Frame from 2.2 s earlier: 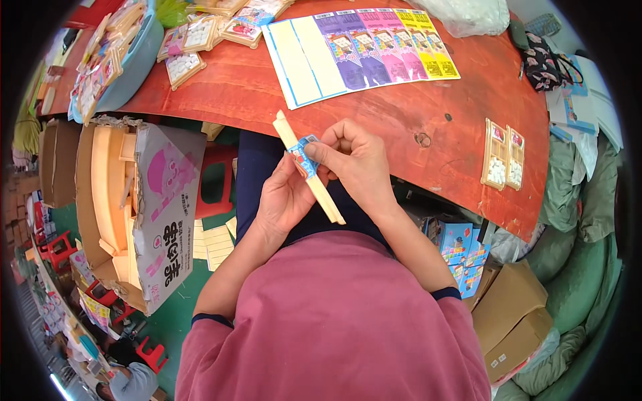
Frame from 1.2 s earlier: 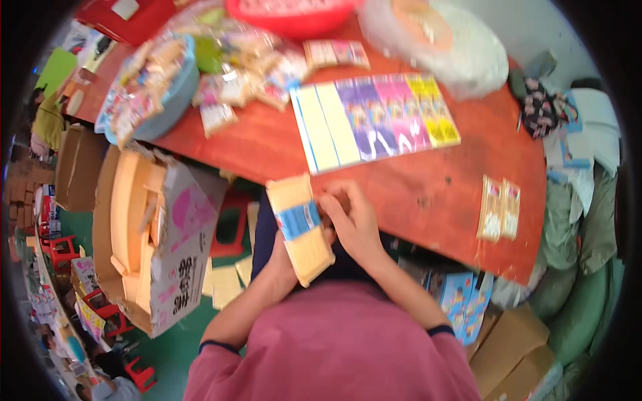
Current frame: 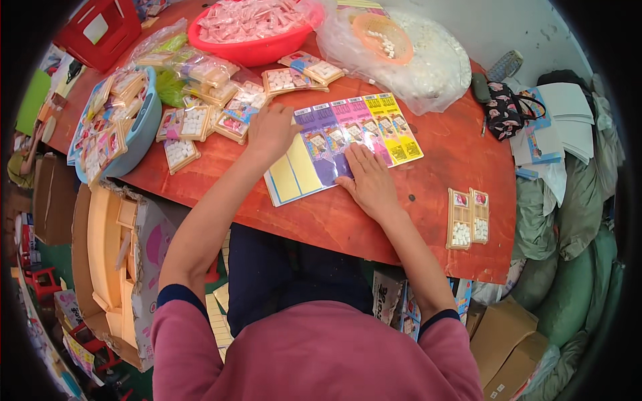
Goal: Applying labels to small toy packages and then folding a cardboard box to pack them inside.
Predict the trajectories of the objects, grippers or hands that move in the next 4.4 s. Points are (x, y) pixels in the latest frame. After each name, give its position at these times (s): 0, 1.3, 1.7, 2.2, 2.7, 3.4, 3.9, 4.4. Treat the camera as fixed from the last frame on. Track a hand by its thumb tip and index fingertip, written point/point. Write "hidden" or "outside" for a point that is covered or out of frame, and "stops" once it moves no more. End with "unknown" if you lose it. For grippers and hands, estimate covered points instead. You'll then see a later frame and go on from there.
sheet of colorful labels: (341, 145) (367, 181) (364, 184) (365, 182) (357, 214) (319, 147) stops
toy package with white tiles: (459, 219) (459, 219) (459, 219) (459, 219) (459, 219) (459, 219) (420, 219) (378, 237)
purple label strip: (318, 146) (318, 146) (318, 146) (387, 220) (346, 223) (514, 242) (497, 245) (410, 229)
left hand: (298, 125)/(289, 113) (324, 192)/(326, 189) (323, 190)/(324, 187) (323, 189)/(325, 188) (321, 181)/(323, 179) (386, 174)/(400, 153) (413, 260)/(430, 234) (361, 268)/(355, 219)
right hand: (339, 181)/(350, 153) (335, 190)/(336, 189) (334, 190)/(336, 189) (339, 186)/(339, 186) (343, 186)/(339, 174) (528, 266)/(527, 267) (513, 267)/(520, 263) (446, 228)/(450, 216)

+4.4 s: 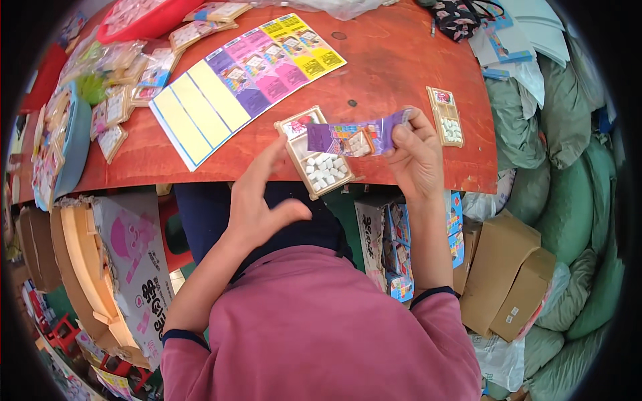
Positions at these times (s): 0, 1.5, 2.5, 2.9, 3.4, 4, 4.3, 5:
toy package with white tiles: (315, 153) (275, 176) (257, 182) (253, 181) (232, 191) (213, 210) (197, 188) (223, 5)
purple label strip: (356, 137) (274, 166) (255, 171) (256, 170) (222, 180) (206, 203) (191, 180) (214, 5)
left hand: (304, 195)/(283, 140) (246, 185)/(238, 181) (227, 189)/(229, 187) (232, 186)/(238, 178) (212, 196)/(227, 182) (210, 193)/(230, 189) (185, 177)/(204, 161) (212, 9)/(203, 5)
right hand: (398, 125)/(401, 110) (299, 149)/(315, 133) (273, 154)/(285, 139) (275, 150)/(287, 138) (223, 170)/(230, 167) (211, 192)/(224, 177) (233, 147)/(243, 146) (261, 137)/(266, 127)

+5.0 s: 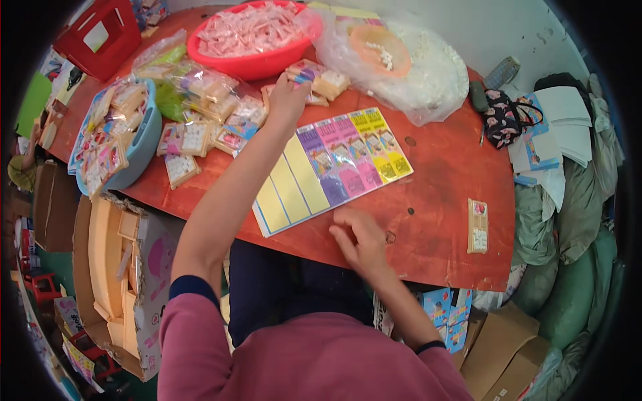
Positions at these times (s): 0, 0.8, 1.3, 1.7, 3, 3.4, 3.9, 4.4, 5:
sheet of colorful labels: (329, 168) (346, 222) (345, 218) (347, 219) (322, 195) (320, 186) (278, 196) stops
toy package with white tiles: (478, 227) (478, 227) (478, 227) (478, 227) (478, 227) (470, 224) (399, 238) stops
purple label strip: (322, 164) (322, 164) (386, 237) (385, 236) (465, 193) (519, 189) (495, 212) (448, 237) (413, 230)
left hand: (308, 79)/(297, 69) (317, 203)/(320, 205) (318, 210)/(323, 207) (320, 210)/(328, 205) (284, 159)/(282, 155) (304, 152)/(309, 133) (372, 267)/(384, 251) (423, 260)/(414, 183) (390, 220)/(384, 204)
right hand: (334, 226)/(341, 219) (329, 208)/(331, 203) (326, 210)/(328, 209) (324, 210)/(328, 212) (499, 214)/(499, 212) (488, 217)/(511, 209) (411, 246)/(438, 223) (484, 258)/(489, 245) (435, 234)/(442, 231)

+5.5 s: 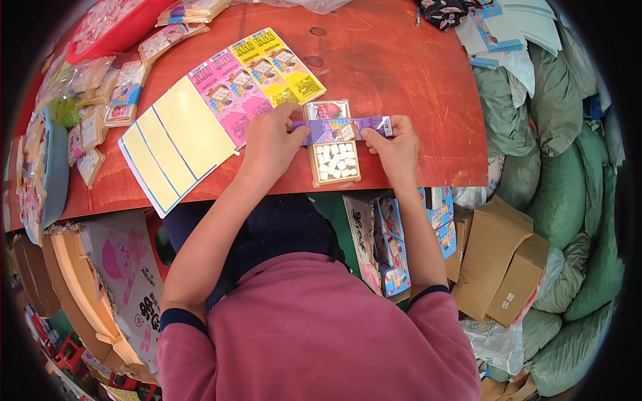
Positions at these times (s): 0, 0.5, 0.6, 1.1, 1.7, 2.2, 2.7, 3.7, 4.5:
toy package with white tiles: (332, 144) (277, 190) (275, 192) (280, 193) (278, 190) (276, 192) (246, 219) (221, 224) (220, 76)
purple label strip: (339, 129) (278, 180) (278, 181) (281, 179) (281, 176) (279, 176) (242, 204) (218, 216) (213, 66)
left hand: (301, 128)/(296, 109) (243, 205)/(234, 201) (244, 205)/(235, 202) (255, 201)/(259, 193) (251, 196)/(256, 198) (251, 201)/(263, 198) (229, 214)/(246, 199) (214, 205)/(233, 194) (183, 153)/(175, 130)
right hand: (365, 129)/(380, 126) (300, 161)/(316, 144) stops

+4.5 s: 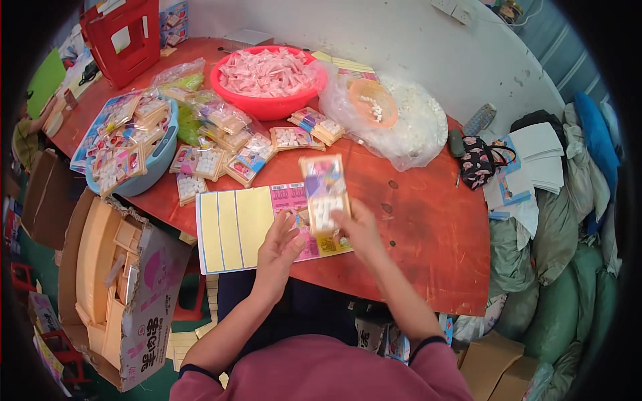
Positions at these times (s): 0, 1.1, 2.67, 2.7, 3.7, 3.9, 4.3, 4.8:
sheet of colorful labels: (273, 227) (270, 231) (352, 70) stops
toy package with white tiles: (325, 193) (319, 126) stops
purple label strip: (324, 184) (312, 118) stops
blue and white folding cardboard box: (510, 185) (510, 185) (518, 182) (518, 182) (542, 203) (546, 236) (493, 263) (452, 276)
left hand: (295, 237)/(287, 217) (253, 231)/(239, 192) (347, 313)/(373, 289) (346, 308)/(372, 289) (360, 309)/(377, 286) (412, 269)/(419, 243) (457, 257)/(456, 205) (411, 250)/(421, 205)
right hand: (332, 208)/(330, 200) (304, 204)/(306, 192) (499, 190)/(506, 191) (504, 193)/(513, 194) (538, 234)/(540, 233) (525, 276)/(529, 269) (448, 339)/(450, 330) (457, 270)/(450, 256)

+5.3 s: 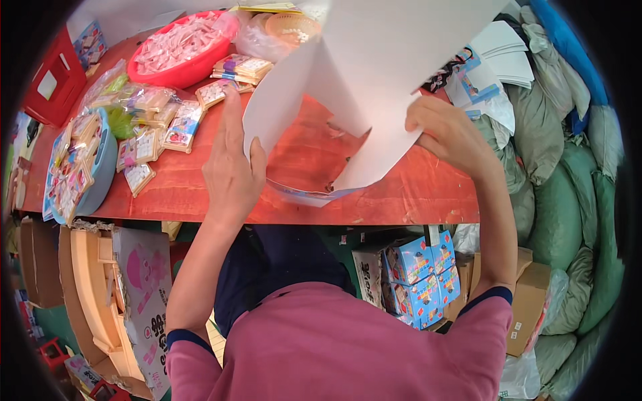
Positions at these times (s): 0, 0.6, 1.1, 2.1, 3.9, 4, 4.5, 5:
blue and white folding cardboard box: (336, 115) (309, 106) (337, 101) (315, 132) (304, 149) (305, 149) (299, 151) (309, 139)
left hand: (251, 135)/(233, 91) (246, 145)/(244, 141) (241, 51)/(244, 80) (247, 110)/(266, 129) (276, 151)/(270, 125) (282, 176)/(277, 146) (274, 201)/(262, 190) (276, 169)/(220, 109)
right hand: (419, 133)/(420, 123) (372, 53)/(395, 54) (367, 16)/(384, 37) (377, 88)/(372, 95) (347, 156)/(365, 108) (328, 187)/(329, 144) (335, 206)/(328, 183) (287, 196)/(297, 141)

